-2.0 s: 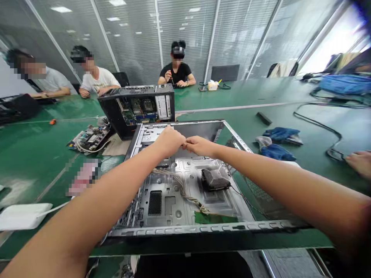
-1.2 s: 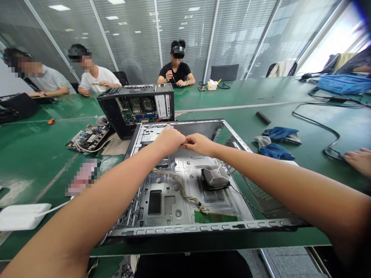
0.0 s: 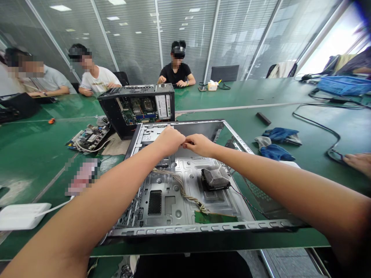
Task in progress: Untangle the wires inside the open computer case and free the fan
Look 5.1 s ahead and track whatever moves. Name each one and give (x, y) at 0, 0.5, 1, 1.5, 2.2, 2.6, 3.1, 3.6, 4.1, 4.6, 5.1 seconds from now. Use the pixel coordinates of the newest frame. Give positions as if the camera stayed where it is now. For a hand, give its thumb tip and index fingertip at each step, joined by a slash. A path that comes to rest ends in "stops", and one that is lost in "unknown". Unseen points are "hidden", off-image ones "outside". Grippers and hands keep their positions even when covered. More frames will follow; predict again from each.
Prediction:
thin dark twisted wire: (184, 144) (184, 145) (184, 145) (184, 146) (184, 146) (185, 146) (187, 146) (189, 146) (189, 145) (195, 149) (191, 148)
left hand: (180, 143)/(176, 146) (180, 142)/(177, 145) (181, 143)/(177, 145) (179, 144)/(178, 145) (180, 144)/(178, 145) (180, 147)/(179, 146) (181, 145)/(179, 145) (185, 146)/(180, 145) (183, 146)/(180, 145) (186, 157)/(184, 154) (177, 184)/(178, 180)
right hand: (185, 145)/(185, 149) (184, 145)/(185, 147) (186, 145)/(186, 149) (187, 148)/(187, 150) (186, 146)/(187, 150) (188, 148)/(188, 150) (190, 150)/(194, 152) (191, 148)/(194, 151) (190, 152)/(187, 144) (193, 145)/(194, 144) (193, 143)/(194, 144)

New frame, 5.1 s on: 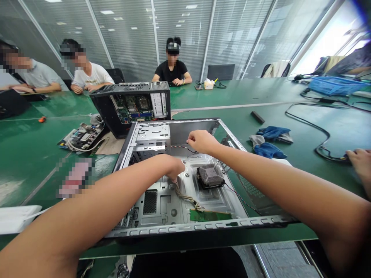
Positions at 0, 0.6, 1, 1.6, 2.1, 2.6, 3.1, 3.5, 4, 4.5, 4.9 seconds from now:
beige cable bundle: (177, 188) (191, 156) (189, 134) (186, 133) (188, 129) (187, 127) (186, 129) (186, 130) (183, 136) (182, 134) (182, 132)
left hand: (172, 183)/(173, 179) (191, 161)/(187, 159) (185, 137)/(182, 138) (186, 140)/(178, 140) (189, 134)/(187, 133) (180, 133)/(179, 133) (176, 134)/(178, 133) (178, 136)/(179, 135) (181, 140)/(173, 138) (180, 139)/(172, 139) (181, 137)/(172, 140)
right hand: (189, 141)/(189, 142) (191, 132)/(190, 137) unknown

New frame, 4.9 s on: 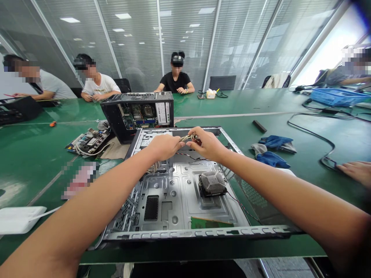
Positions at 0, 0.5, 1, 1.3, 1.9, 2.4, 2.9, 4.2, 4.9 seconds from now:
beige cable bundle: (185, 140) (185, 142) (186, 139) (186, 141) (185, 143) (187, 144) (185, 141) (185, 149) (187, 149)
left hand: (184, 144)/(175, 147) (183, 146)/(175, 147) (185, 143)/(180, 142) (183, 140)/(179, 147) (184, 147)/(178, 146) (185, 148)/(179, 145) (184, 139)/(178, 149) (188, 153)/(178, 157) (187, 151)/(179, 156)
right hand: (189, 143)/(188, 138) (190, 138)/(193, 147) (189, 138)/(190, 141) (187, 144)/(186, 140) (187, 142)/(192, 148) (187, 140)/(195, 150) (189, 145)/(185, 139) (186, 149)/(193, 147) (187, 150)/(194, 150)

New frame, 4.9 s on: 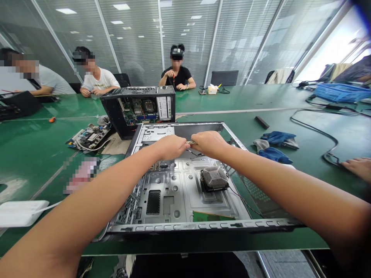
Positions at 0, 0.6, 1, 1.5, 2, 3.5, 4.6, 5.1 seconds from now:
beige cable bundle: (189, 144) (190, 147) (191, 146) (194, 148) (192, 149) (199, 149) (201, 151) (202, 150)
left hand: (190, 146)/(181, 151) (187, 148)/(181, 147) (189, 147)/(182, 147) (193, 151)/(187, 154) (195, 155)/(188, 158) (201, 152)/(191, 158) (206, 155)/(196, 163) (207, 153)/(197, 162)
right hand: (190, 145)/(196, 144) (191, 151)/(199, 155) (191, 148)/(198, 152) (195, 150)/(199, 150) (195, 150)/(197, 150) (202, 152)/(205, 153) (203, 155)/(207, 156) (203, 155)/(207, 156)

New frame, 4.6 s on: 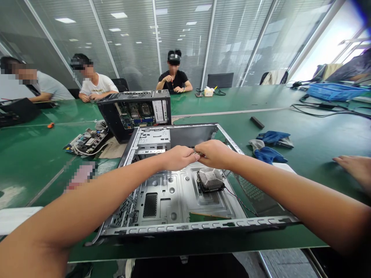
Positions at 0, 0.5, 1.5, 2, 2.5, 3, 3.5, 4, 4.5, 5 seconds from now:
beige cable bundle: (195, 152) (197, 152) (195, 157) (194, 157) (193, 157) (193, 158) (194, 157) (194, 157) (193, 156) (184, 161)
left hand: (200, 156)/(191, 164) (200, 155)/(191, 164) (198, 160)/(190, 165) (196, 160)/(188, 166) (196, 161)/(187, 166) (193, 160)/(185, 164) (193, 159)/(185, 163) (197, 162)/(190, 166) (199, 159)/(192, 164) (198, 156)/(194, 165)

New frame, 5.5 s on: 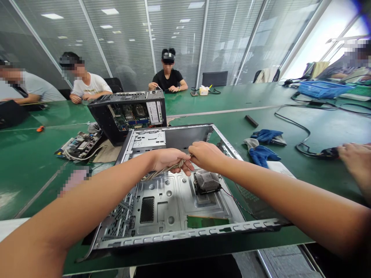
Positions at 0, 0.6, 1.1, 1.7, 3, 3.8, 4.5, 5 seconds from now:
beige cable bundle: (180, 164) (181, 159) (181, 159) (180, 161) (182, 162) (189, 160) stops
left hand: (193, 158)/(194, 170) (194, 152)/(185, 163) (194, 154)/(186, 165) (196, 159)/(184, 164) (196, 159)/(182, 164) (194, 165)/(182, 168) (193, 166)/(180, 175) (193, 163)/(181, 169)
right hand: (190, 156)/(193, 156) (191, 151)/(194, 152) (192, 149)/(194, 151) (193, 150)/(194, 152) (192, 156)/(195, 158) (193, 160)/(196, 161) (192, 163)/(196, 164) (193, 161)/(195, 161)

